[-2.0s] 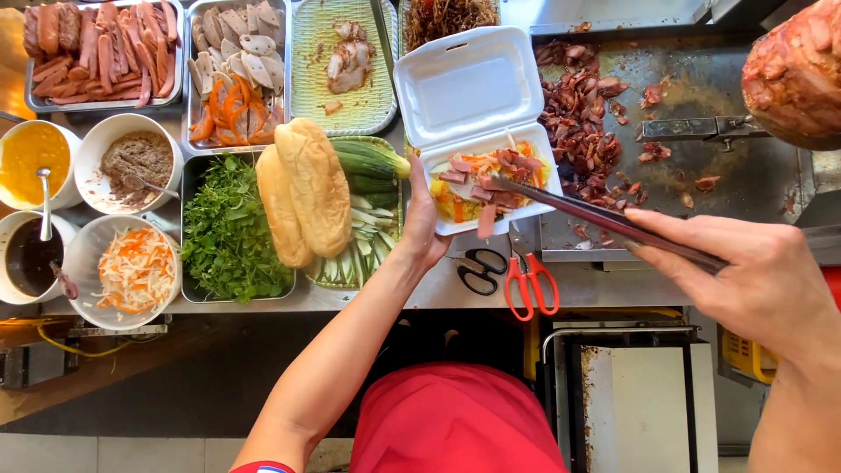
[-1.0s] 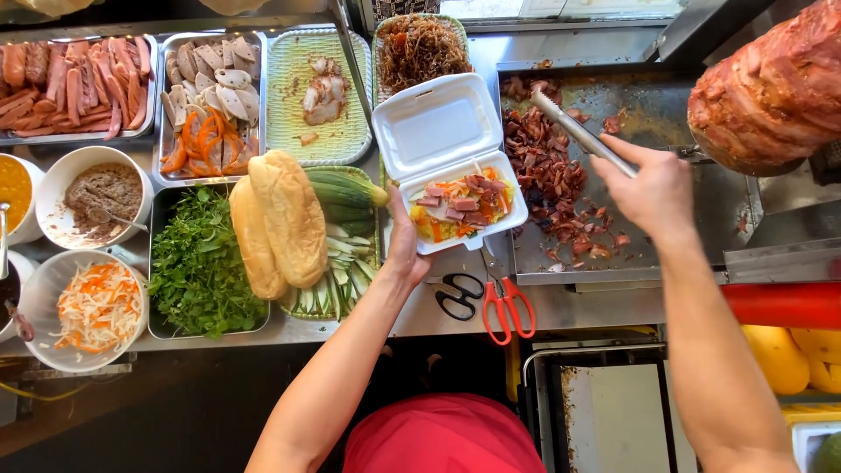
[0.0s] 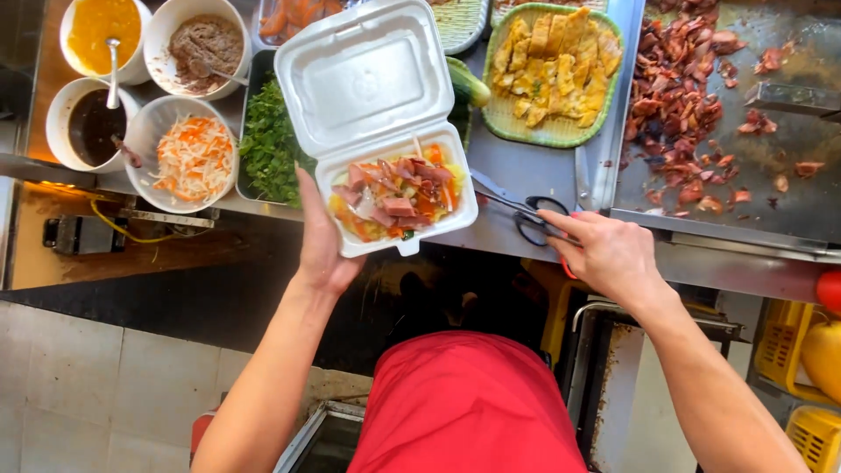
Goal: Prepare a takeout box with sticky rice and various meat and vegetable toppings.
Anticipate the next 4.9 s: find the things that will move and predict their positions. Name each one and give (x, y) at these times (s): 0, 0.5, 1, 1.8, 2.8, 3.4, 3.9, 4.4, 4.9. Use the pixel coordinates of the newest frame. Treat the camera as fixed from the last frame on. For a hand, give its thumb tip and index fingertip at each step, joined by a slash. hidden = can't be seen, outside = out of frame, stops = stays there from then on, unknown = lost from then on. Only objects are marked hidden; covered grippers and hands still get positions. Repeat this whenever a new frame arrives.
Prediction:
white foam takeout box: (381, 134) (408, 132) (261, 67) (230, 25) outside outside outside outside outside
metal tongs: (528, 212) (512, 236) outside (327, 25) outside outside outside outside (9, 108)
portion of grilled meat shavings: (420, 175) (439, 166) (313, 88) (259, 50) outside outside outside hidden hidden
clump of shredded chicken: hidden hidden hidden hidden outside outside outside outside (43, 77)
left hand: (301, 169)/(366, 161) (324, 163)/(383, 143) (197, 125)/(258, 98) (167, 67)/(227, 45) outside outside outside outside/(0, 42) outside
right hand: (555, 246)/(551, 216) (560, 270)/(564, 216) (454, 26)/outside (347, 59)/(358, 5) outside outside outside outside (0, 136)/(14, 82)

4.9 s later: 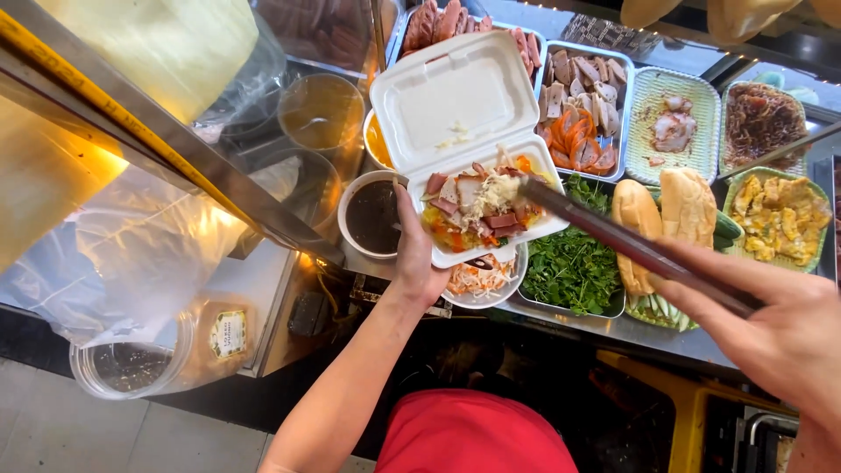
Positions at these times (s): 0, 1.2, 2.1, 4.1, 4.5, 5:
white foam takeout box: (470, 151) (450, 119) (453, 132) outside outside outside
metal tongs: (637, 247) outside (583, 41) (107, 355) (149, 359) (138, 372)
pale slice of roast pork: (467, 189) (447, 152) (451, 165) hidden hidden hidden
clump of shredded chicken: (497, 192) (484, 157) (487, 167) outside outside (143, 437)
clump of shredded chicken: hidden outside (453, 6) outside outside outside
portion of fried shallots: hidden hidden hidden hidden (169, 398) (136, 442)
left hand: (397, 188)/(446, 168) (382, 156)/(432, 140) (388, 167)/(432, 155) outside outside outside
right hand: (677, 279)/(685, 233) outside (643, 72)/(640, 27) (149, 354)/(154, 315) (171, 352)/(168, 329) unknown

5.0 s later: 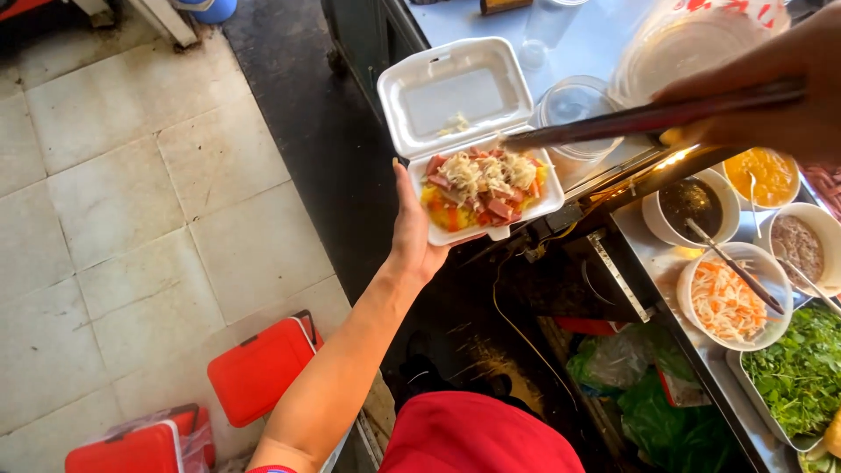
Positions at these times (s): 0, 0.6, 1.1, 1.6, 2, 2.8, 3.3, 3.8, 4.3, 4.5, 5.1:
white foam takeout box: (470, 142) (446, 143) (458, 150) (480, 178) (603, 272) (712, 295) (682, 276) (693, 271) (731, 282) (734, 301) (721, 285)
metal tongs: (587, 130) (594, 129) (698, 110) (676, 243) outside outside stops
sauce ladle with brown handle: (723, 255) (723, 255) (723, 255) (723, 255) (723, 255) (756, 248) (817, 231) outside outside outside outside
clump of shredded chicken: (513, 171) (493, 172) (501, 176) (530, 216) (639, 315) (753, 325) (723, 312) (742, 300) (787, 316) (809, 324) hidden
clump of shredded chicken: (463, 176) (438, 183) (448, 185) (463, 215) (561, 311) (687, 332) (670, 314) (688, 308) (720, 327) (736, 335) (724, 332)
portion of fried shallots: (510, 169) (467, 174) (476, 176) (498, 213) (575, 305) (696, 314) (677, 305) (698, 294) (735, 306) (753, 312) (744, 307)
left hand: (394, 167)/(443, 153) (372, 175)/(427, 157) (381, 176)/(431, 162) (399, 204)/(456, 193) (545, 305)/(573, 276) (661, 330)/(681, 303) (627, 307)/(655, 289) (645, 309)/(663, 286) (671, 327)/(692, 293) (668, 342)/(694, 306) (660, 332)/(678, 293)

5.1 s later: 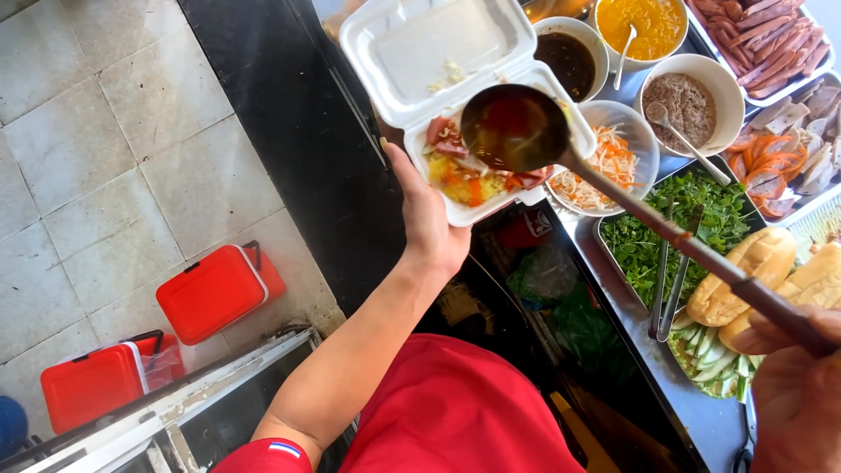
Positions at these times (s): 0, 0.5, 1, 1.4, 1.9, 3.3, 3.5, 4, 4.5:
white foam takeout box: (463, 99) (462, 108) (481, 132) (616, 196) (747, 368) (759, 172) (758, 172) outside (805, 206)
metal tongs: (674, 273) (674, 273) (674, 273) (674, 273) (674, 273) (765, 316) outside outside (811, 355)
sauce ladle with brown handle: (644, 213) (680, 176) (598, 103) (602, 100) stops
clump of shredded chicken: hidden hidden (527, 177) (619, 264) (695, 415) (766, 223) (765, 222) (835, 275) (792, 260)
clump of shredded chicken: (480, 158) (469, 155) (465, 187) (555, 226) (675, 346) (711, 192) (713, 192) (779, 230) (744, 215)
portion of fried shallots: (517, 135) (509, 132) (500, 178) (590, 242) (689, 382) (745, 203) (748, 202) (816, 251) (774, 237)
left hand: (387, 151)/(438, 120) (380, 157)/(442, 124) (377, 176)/(443, 154) (503, 145)/(568, 183) (694, 260)/(700, 334) (655, 141)/(709, 160) (667, 137)/(717, 163) (747, 155)/(811, 218) (717, 145)/(757, 186)
right hand: (837, 374)/(795, 338) outside/(789, 317) (617, 134)/(627, 120) (713, 185)/(682, 167) outside (732, 326)/(744, 324) outside outside outside

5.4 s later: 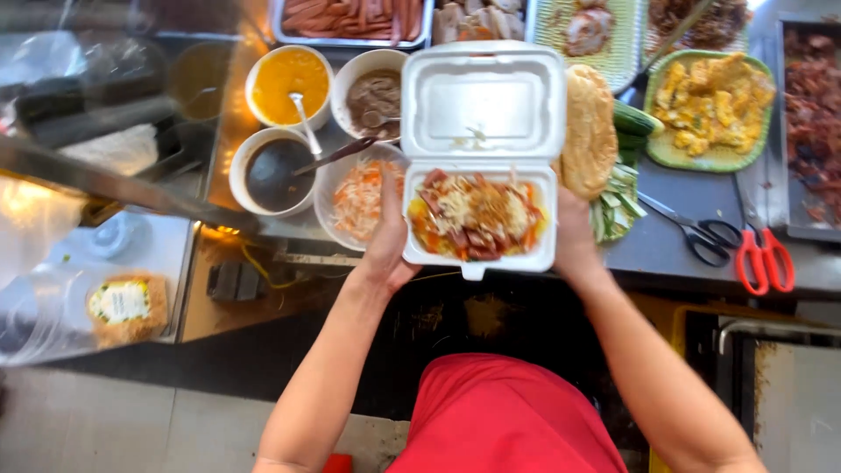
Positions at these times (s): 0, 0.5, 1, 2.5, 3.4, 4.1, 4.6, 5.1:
white foam takeout box: (482, 160) (675, 275) (827, 270) (701, 208) stops
metal tongs: (511, 191) (490, 178) stops
left hand: (379, 168)/(442, 162) (638, 173)/(682, 220) (799, 245)/(824, 249) (834, 282)/(839, 317) outside unknown
right hand: (525, 194)/(532, 178) (733, 235)/(691, 233) outside outside unknown

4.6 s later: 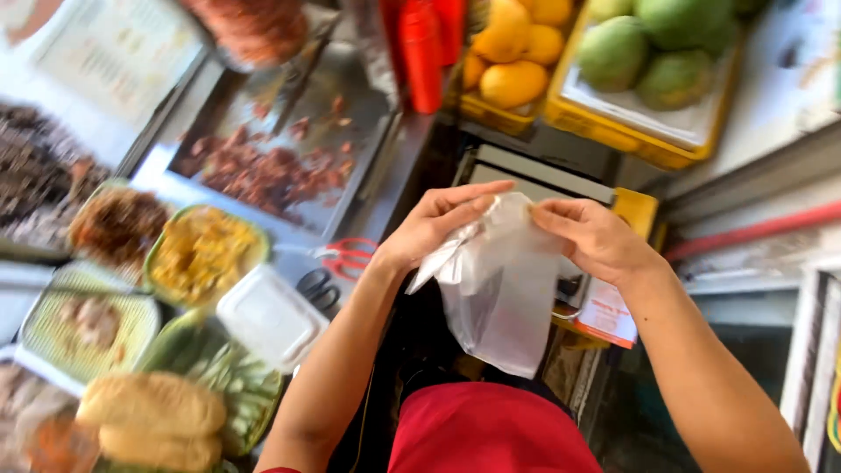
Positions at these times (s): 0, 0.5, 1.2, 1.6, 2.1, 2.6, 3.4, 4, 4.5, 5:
white foam takeout box: (272, 319) (272, 319) (272, 319) (272, 319) (272, 319) (272, 319) (272, 319) (272, 319) (272, 333) outside
clear plastic carry bag: (497, 282) (526, 266) (498, 256) (428, 331) (347, 414) (277, 420) outside outside outside outside
left hand: (486, 210)/(510, 191) (471, 256)/(477, 240) (428, 295)/(454, 287) (399, 349)/(402, 350) (336, 397)/(339, 395) outside outside outside outside outside
right hand: (535, 216)/(519, 210) (500, 219)/(447, 162) (456, 238)/(443, 241) (402, 307)/(379, 260) (336, 392)/(343, 379) (316, 365)/(320, 356) (197, 431)/(154, 415) (256, 310)/(279, 282) (272, 335)/(272, 318) outside

